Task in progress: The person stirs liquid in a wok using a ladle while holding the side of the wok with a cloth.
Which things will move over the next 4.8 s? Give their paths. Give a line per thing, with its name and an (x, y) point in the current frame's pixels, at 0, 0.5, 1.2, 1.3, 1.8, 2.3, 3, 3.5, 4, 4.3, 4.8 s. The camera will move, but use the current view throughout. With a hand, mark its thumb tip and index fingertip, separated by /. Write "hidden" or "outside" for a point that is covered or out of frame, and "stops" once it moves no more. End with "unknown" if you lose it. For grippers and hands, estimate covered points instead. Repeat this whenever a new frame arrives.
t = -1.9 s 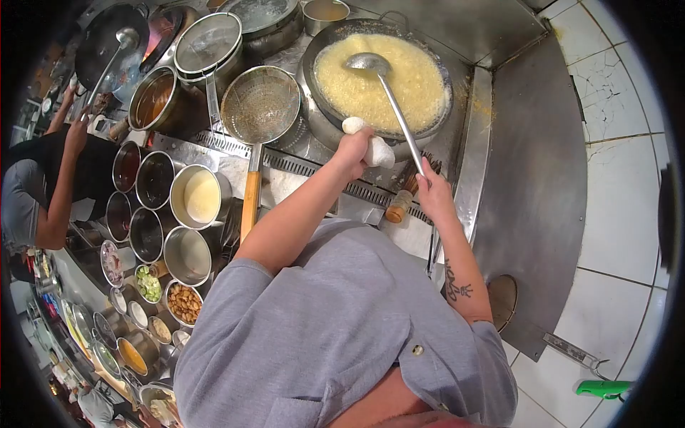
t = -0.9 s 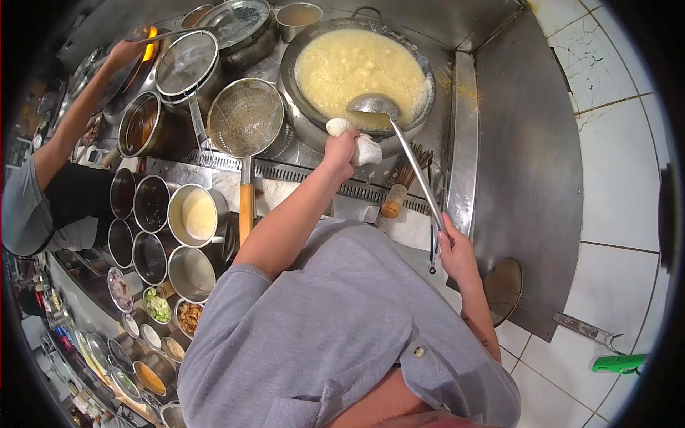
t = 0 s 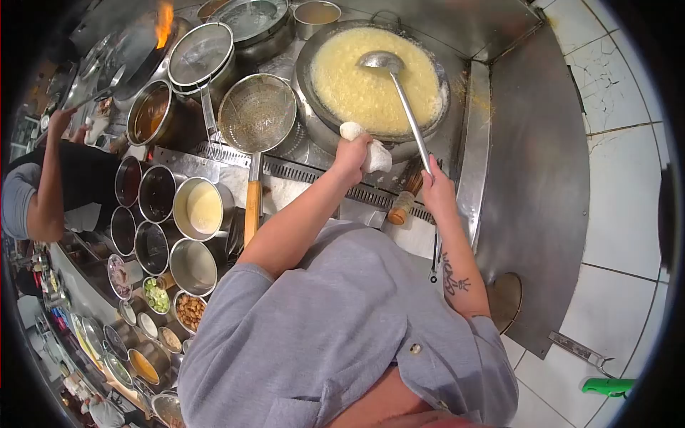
long steel ladle: (405, 103) (400, 81) (408, 116) (408, 122) (408, 146) (419, 167) (425, 127) (418, 96) (390, 78) (383, 95) (387, 127)
white cloth: (371, 150) (371, 150) (371, 150) (371, 151) (375, 150) (373, 151) (373, 151) (372, 151) (339, 180) (332, 183) (366, 152)
left hand: (370, 136)/(368, 136) (370, 137)/(370, 137) (369, 136)/(368, 137) (370, 136)/(367, 136) (373, 135)/(370, 135) (373, 135)/(370, 136) (372, 135)/(370, 136) (372, 135)/(371, 136) (333, 162)/(350, 162) (330, 173)/(341, 171) (355, 129)/(364, 136)
right hand: (426, 173)/(432, 156) (427, 145)/(431, 127) (425, 184)/(431, 167) (425, 191)/(431, 174) (423, 225)/(429, 206) (437, 248)/(443, 230) (442, 197)/(447, 180) (439, 159)/(443, 143) (410, 137)/(414, 124) (410, 160)/(414, 145) (417, 203)/(419, 185)

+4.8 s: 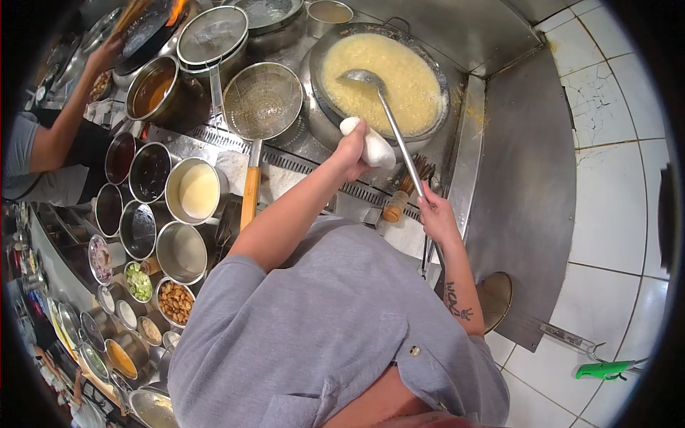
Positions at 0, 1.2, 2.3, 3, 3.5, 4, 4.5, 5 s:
long steel ladle: (394, 125) (410, 122) (405, 95) (406, 127) (405, 148) (417, 162) (414, 132) (412, 105)
left hand: (365, 123)/(371, 132) (378, 134)/(374, 132) stops
right hand: (418, 199)/(420, 183) (428, 192)/(433, 177) (418, 153)/(423, 139) (417, 196)/(423, 180) (416, 228)/(422, 212) (432, 241)/(437, 225) (428, 200)/(434, 185) (424, 167)/(429, 154)

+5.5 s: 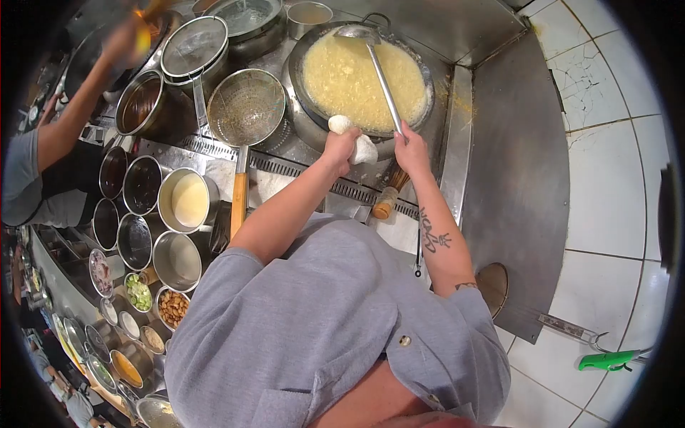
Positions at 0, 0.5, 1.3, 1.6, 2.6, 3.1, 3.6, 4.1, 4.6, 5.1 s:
long steel ladle: (381, 77) (374, 104) (397, 147) (401, 140) (399, 87) (395, 104) (393, 126) (395, 149) (409, 151) (404, 121)
right hand: (398, 134)/(403, 122) (402, 165)/(404, 150) (429, 224)/(427, 208) (423, 214)/(426, 199) (415, 145)/(419, 131) (407, 164)/(413, 148) (408, 198)/(412, 182) (412, 229)/(417, 210) (427, 230)/(432, 213) (421, 192)/(427, 176)

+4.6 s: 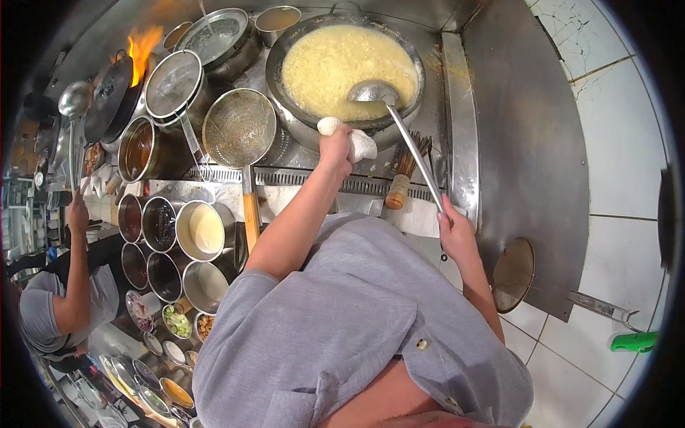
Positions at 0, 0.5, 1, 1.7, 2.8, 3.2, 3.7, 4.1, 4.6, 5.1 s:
long steel ladle: (407, 137) (395, 106) (385, 81) (363, 86) (393, 142) (383, 114) (375, 84) (363, 67) (359, 92) (373, 124)
white cloth: (355, 140) (355, 142) (354, 142) (333, 172) (357, 140) (357, 141) (357, 141) (327, 177) (326, 184) (350, 143)
left hand: (349, 126)/(347, 127) (349, 127)/(348, 127) (348, 127)/(348, 128) (328, 163)/(339, 157) (352, 124)/(351, 125) (353, 125)/(351, 127) (351, 125)/(353, 127) (318, 163)/(331, 159) (324, 176)/(330, 170) (334, 124)/(346, 129)
right hand: (441, 216)/(443, 196) (428, 177)/(431, 159) (416, 143)/(419, 126) (399, 144)/(400, 126) (438, 222)/(436, 203) (422, 187)/(423, 169) (409, 144)/(411, 129) (397, 121)/(399, 106) (399, 154)/(399, 136) (413, 193)/(412, 175)

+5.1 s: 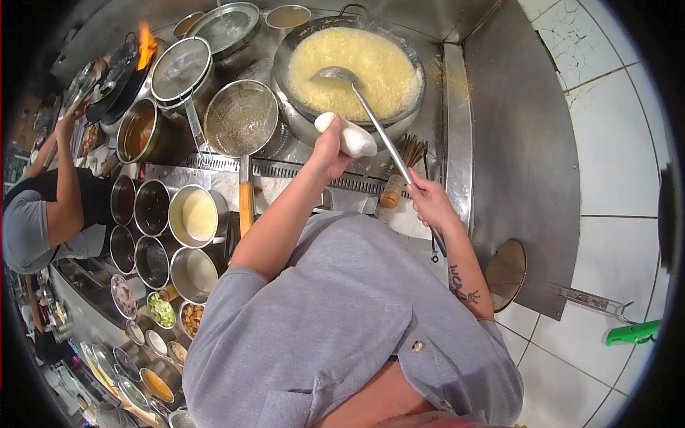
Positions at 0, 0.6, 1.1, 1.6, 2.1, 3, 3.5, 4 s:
long steel ladle: (375, 120) (388, 130) (381, 95) (375, 70) (383, 81) (393, 123) (390, 136) (372, 99)
white cloth: (351, 137) (356, 135) (354, 137) (324, 168) (343, 163) (356, 137) stops
left hand: (337, 118)/(348, 124) (352, 122)/(350, 122) (347, 122)/(351, 123) (317, 155)/(330, 151) (342, 153)/(349, 150) (346, 115)/(350, 123) (353, 119)/(355, 123) (345, 117)/(353, 122)
right hand: (410, 188)/(409, 172) (421, 202)/(422, 185) (409, 156)/(412, 140) (409, 126)/(410, 110) (408, 138)/(411, 121) (416, 196)/(420, 180) (422, 214)/(424, 196) (402, 168)/(405, 153)

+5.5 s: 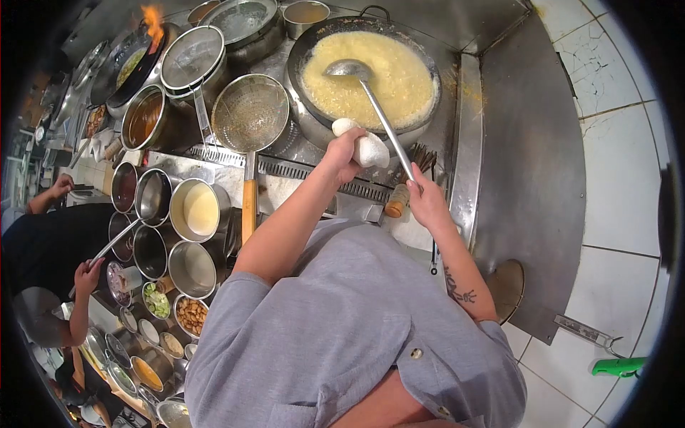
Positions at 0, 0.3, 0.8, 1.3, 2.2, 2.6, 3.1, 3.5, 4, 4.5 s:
long steel ladle: (380, 112) (388, 129) (407, 154) (403, 128) (392, 75) (392, 89) (395, 118) (399, 138) (415, 145) (408, 115)
right hand: (411, 184)/(415, 166) (420, 207)/(422, 189) (440, 240)/(440, 222) (426, 202)/(431, 185) (415, 138)/(420, 123) (413, 152)/(417, 135) (417, 194)/(422, 175) (421, 221)/(426, 201) (438, 227)/(443, 208) (430, 190)/(435, 173)

